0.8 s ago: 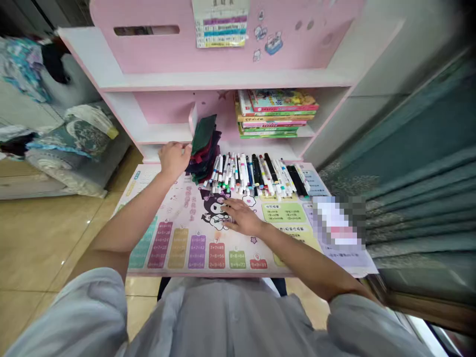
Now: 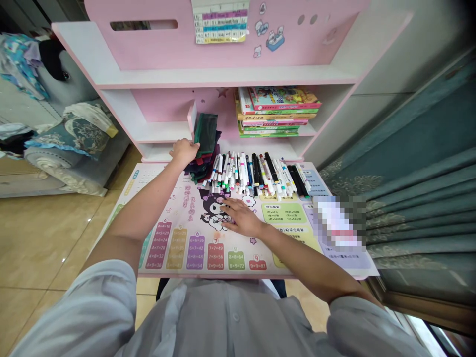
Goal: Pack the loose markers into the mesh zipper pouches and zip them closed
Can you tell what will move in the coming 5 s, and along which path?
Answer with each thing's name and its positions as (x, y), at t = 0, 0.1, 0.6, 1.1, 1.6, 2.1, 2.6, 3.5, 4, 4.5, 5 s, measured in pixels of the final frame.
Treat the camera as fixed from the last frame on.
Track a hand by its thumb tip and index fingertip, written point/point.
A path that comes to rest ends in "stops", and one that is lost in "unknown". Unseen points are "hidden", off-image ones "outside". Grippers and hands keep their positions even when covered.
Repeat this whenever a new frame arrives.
green mesh zipper pouch: (205, 133) (205, 132) (211, 134) (244, 199) (248, 207) (241, 214) (246, 214) (244, 211) (243, 212) stops
left hand: (198, 144)/(195, 149) (196, 142)/(194, 148) (196, 153)/(192, 156) (212, 209)/(208, 215) (218, 213)/(214, 219) (214, 212)/(210, 211) (209, 213)/(212, 213) (212, 217)/(211, 216) stops
right hand: (222, 225)/(220, 209) (222, 224)/(219, 209) (222, 224)/(219, 209) (227, 243)/(218, 245) (227, 217)/(226, 215) (226, 214)/(228, 215) (204, 211)/(213, 214) (216, 211)/(217, 216) (216, 213)/(217, 217) (219, 212)/(219, 216) (221, 211)/(224, 216)

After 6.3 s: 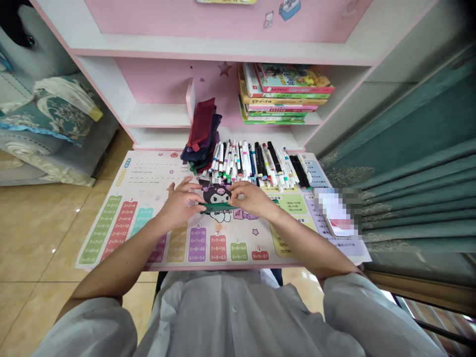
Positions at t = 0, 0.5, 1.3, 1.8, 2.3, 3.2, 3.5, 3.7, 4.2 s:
right hand: (228, 201)/(231, 205) (231, 200)/(234, 205) (237, 199)/(241, 204) (240, 198)/(243, 203) (242, 198)/(244, 203) (247, 198)/(248, 203) (249, 197)/(251, 203) (250, 197)/(253, 202) (257, 196)/(259, 201)

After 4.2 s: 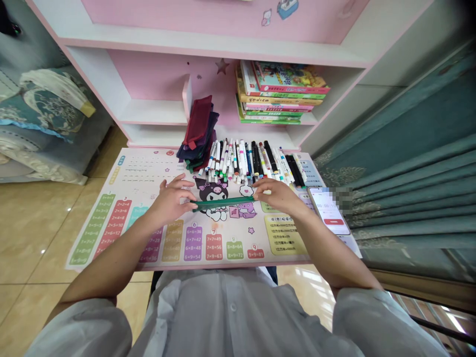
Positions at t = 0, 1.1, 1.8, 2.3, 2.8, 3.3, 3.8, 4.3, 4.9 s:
green mesh zipper pouch: (232, 201) (232, 200) (231, 200) (232, 202) (231, 203) (223, 226) (215, 222) (219, 216) (220, 221)
left hand: (196, 205)/(195, 206) (195, 206)/(195, 206) (195, 206)/(194, 206) (195, 207)/(194, 208) (199, 214)/(195, 214) (214, 238)/(211, 228) (209, 209)/(193, 220) (211, 199)/(204, 212) (221, 193)/(204, 206)
right hand: (253, 194)/(255, 199) (262, 193)/(265, 198) (267, 193)/(270, 197) (271, 194)/(275, 197) (254, 202)/(253, 213) (232, 216)/(242, 223) (222, 205)/(234, 204) (226, 176)/(234, 184) (234, 163)/(243, 160)

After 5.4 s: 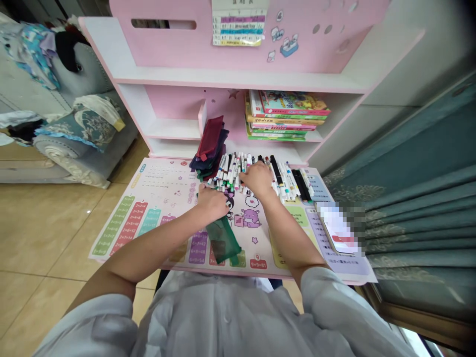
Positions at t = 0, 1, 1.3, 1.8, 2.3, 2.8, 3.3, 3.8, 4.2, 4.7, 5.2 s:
green mesh zipper pouch: (222, 233) (228, 222) (227, 220) (231, 220) (233, 220) (230, 220) stops
white marker with blue tip: hidden (225, 206) (224, 203) (224, 216) (224, 216) (224, 216) hidden hidden hidden hidden hidden
white marker with pink band: hidden hidden hidden hidden hidden (228, 196) (226, 198) (225, 208) stops
left hand: (229, 205)/(220, 207) (217, 201)/(213, 210) (217, 201)/(215, 210) (219, 202)/(215, 212) (222, 201)/(218, 209) (218, 202)/(215, 208) (218, 200)/(216, 205) stops
right hand: (244, 172)/(248, 173) (229, 221)/(228, 218) (222, 220)/(224, 215) (252, 175)/(256, 173) (249, 177)/(254, 173) (233, 210)/(235, 211) (222, 215)/(227, 203) (235, 187)/(237, 190) (260, 173)/(264, 173) stops

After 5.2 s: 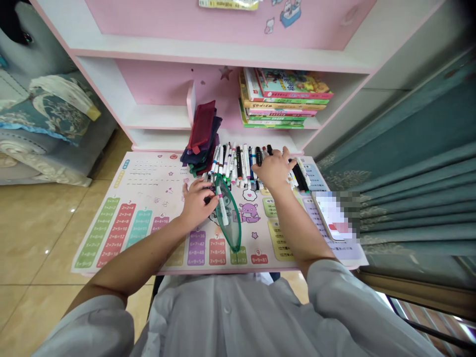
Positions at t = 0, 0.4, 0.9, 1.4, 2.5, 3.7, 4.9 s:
black marker with white lettering: hidden (225, 201) (223, 199) (224, 212) stops
right hand: (258, 165)/(261, 162) (228, 209)/(230, 206) (220, 209)/(223, 201) (268, 160)/(278, 160) (223, 209)/(227, 201) (266, 173)/(275, 167) (225, 213)/(224, 205)

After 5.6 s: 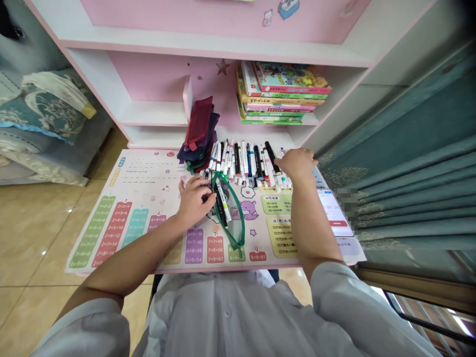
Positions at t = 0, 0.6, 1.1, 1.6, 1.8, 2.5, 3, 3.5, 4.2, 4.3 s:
black marker: (272, 157) (272, 154) (226, 198) (219, 193) (220, 194) (223, 202) stops
right hand: (279, 160)/(287, 156) (273, 162)/(277, 163) (233, 208)/(236, 209) (220, 212)/(220, 202) (221, 213)/(221, 204) (267, 173)/(278, 172) (267, 172)/(270, 175) (228, 205)/(230, 200) (244, 178)/(248, 180) (256, 172)/(261, 171)

